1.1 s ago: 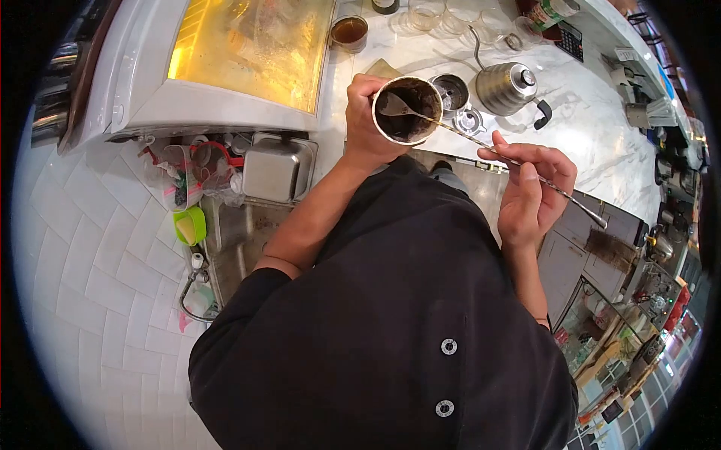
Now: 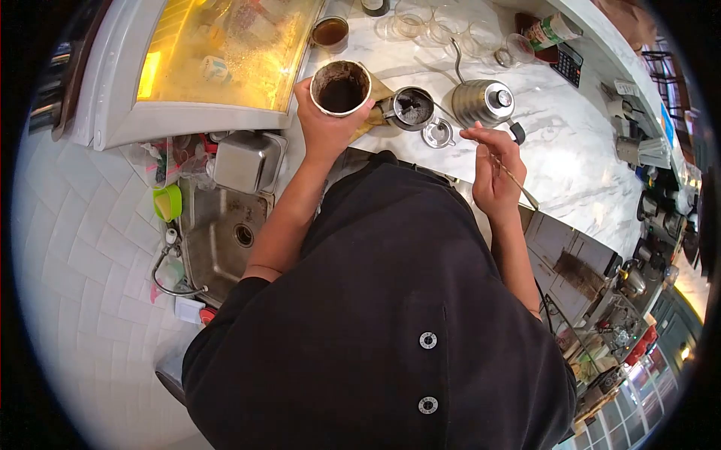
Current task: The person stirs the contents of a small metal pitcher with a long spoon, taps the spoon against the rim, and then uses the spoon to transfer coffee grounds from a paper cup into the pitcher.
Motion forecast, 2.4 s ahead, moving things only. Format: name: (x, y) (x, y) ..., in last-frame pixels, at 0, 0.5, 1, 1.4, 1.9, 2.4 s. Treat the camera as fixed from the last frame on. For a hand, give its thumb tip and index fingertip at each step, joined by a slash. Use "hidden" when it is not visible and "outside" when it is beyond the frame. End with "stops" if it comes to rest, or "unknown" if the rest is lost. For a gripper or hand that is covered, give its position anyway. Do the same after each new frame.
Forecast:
paper cup of coffee grounds: (340, 89) (365, 92) (392, 101) (404, 106) (413, 101) (418, 102)
long metal bar spoon: (478, 143) (492, 137) (523, 137) (508, 142) (518, 131) (516, 130)
left hand: (372, 102)/(326, 79) (390, 105)/(348, 80) (415, 114)/(369, 83) (421, 119)/(377, 88) (427, 113)/(390, 79) (433, 115)/(396, 79)
right hand: (480, 143)/(478, 132) (498, 144)/(494, 132) (558, 151)/(566, 133) (524, 143)/(532, 129) (530, 131)/(537, 118) (536, 132)/(540, 121)

